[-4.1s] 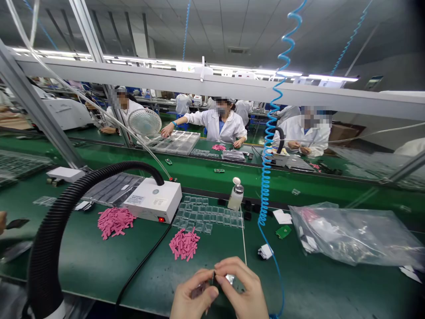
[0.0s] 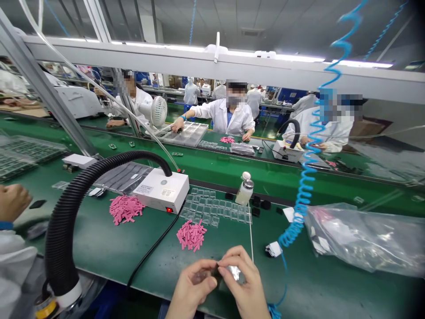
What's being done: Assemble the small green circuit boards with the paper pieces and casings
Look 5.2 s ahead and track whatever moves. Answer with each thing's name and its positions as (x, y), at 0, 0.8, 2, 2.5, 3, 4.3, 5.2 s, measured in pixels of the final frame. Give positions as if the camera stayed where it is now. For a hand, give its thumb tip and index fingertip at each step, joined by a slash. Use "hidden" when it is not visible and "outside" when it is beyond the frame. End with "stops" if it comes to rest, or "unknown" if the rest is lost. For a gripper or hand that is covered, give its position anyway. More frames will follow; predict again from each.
small dark glass panel: (215, 273) (215, 272) (222, 275) (224, 276) (224, 278) (188, 272) outside
left hand: (215, 277)/(218, 267) (218, 280)/(219, 267) (225, 288)/(223, 271) (227, 289)/(225, 271) (227, 292)/(225, 274) (183, 267)/(194, 259) outside/(82, 317)
right hand: (222, 267)/(218, 270) (223, 267)/(217, 270) (230, 271)/(225, 272) (232, 272)/(226, 273) (232, 273)/(226, 275) (233, 266)/(236, 270) (239, 266)/(239, 261)

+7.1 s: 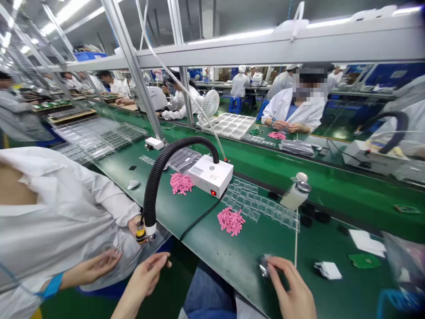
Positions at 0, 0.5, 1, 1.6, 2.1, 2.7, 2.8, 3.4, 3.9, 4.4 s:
small dark glass panel: (166, 260) (255, 295) (272, 271) (274, 265) (273, 264) (257, 263) (257, 263) (255, 263) (243, 265) (242, 265)
left hand: (168, 255)/(169, 255) (255, 276)/(267, 283) (273, 273)/(266, 246) (276, 269)/(272, 251) (256, 239)/(267, 242) (252, 239)/(265, 242) (252, 239)/(265, 242) (254, 244)/(261, 240) (246, 245)/(243, 254) (244, 245)/(245, 256)
right hand: (270, 268)/(268, 266) outside/(261, 281) (273, 281)/(281, 269) (275, 276)/(282, 268) (271, 275)/(278, 273) (256, 277)/(263, 274) (256, 276)/(263, 272) (250, 274)/(260, 262) (347, 277)/(341, 253) (347, 275)/(328, 256)

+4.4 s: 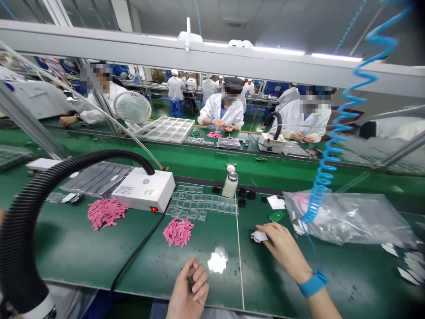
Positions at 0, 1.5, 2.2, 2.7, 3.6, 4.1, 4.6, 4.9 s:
small dark glass panel: (191, 281) (205, 290) (203, 291) hidden hidden hidden (194, 279) (193, 280)
white square backing piece: (261, 236) (213, 273) (214, 271) (215, 272) (216, 276) (219, 283) (202, 261) (202, 261)
left hand: (193, 257)/(192, 270) (210, 268)/(216, 270) (211, 269)/(217, 269) (212, 269)/(216, 270) (213, 272)/(219, 269) (216, 275)/(221, 280) (196, 257)/(206, 265) (196, 258)/(201, 250)
right hand: (269, 238)/(257, 229) (218, 268)/(209, 261) (217, 265)/(213, 264) (220, 267)/(214, 270) (220, 266)/(217, 272) (220, 269)/(224, 275) (225, 255)/(226, 259) (224, 254)/(221, 243)

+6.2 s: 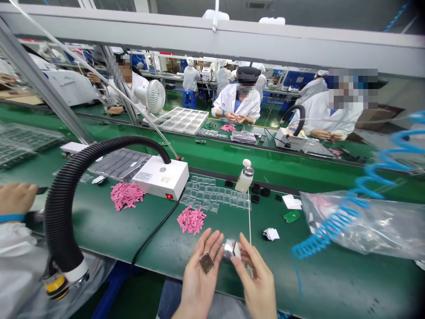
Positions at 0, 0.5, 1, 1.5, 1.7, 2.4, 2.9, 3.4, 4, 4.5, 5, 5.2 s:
small dark glass panel: (207, 263) (209, 264) (210, 267) (209, 267) hidden hidden hidden hidden (212, 262) (212, 262) (180, 264) (179, 269)
white square backing piece: (237, 252) (217, 266) (217, 265) (215, 264) (213, 264) (213, 264) (212, 262) (214, 262) (219, 260) (213, 247) (179, 239) (181, 241)
left hand: (204, 241)/(208, 230) (208, 244)/(210, 229) (212, 245)/(214, 231) (217, 247)/(216, 233) (214, 246)/(216, 233) (212, 243)/(215, 231) (209, 243)/(213, 230) (212, 244)/(218, 233) (212, 243)/(216, 236) (213, 248)/(215, 240) (178, 239)/(186, 236) (179, 240)/(193, 241)
right hand: (235, 258)/(239, 235) (214, 273)/(221, 245) (213, 270)/(219, 248) (211, 267)/(217, 246) (213, 273)/(217, 250) (220, 277)/(223, 277) (221, 273)/(222, 275) (224, 273)/(223, 272) (228, 269)/(228, 269) (220, 257)/(220, 259) (205, 214)/(199, 214) (200, 215)/(197, 218)

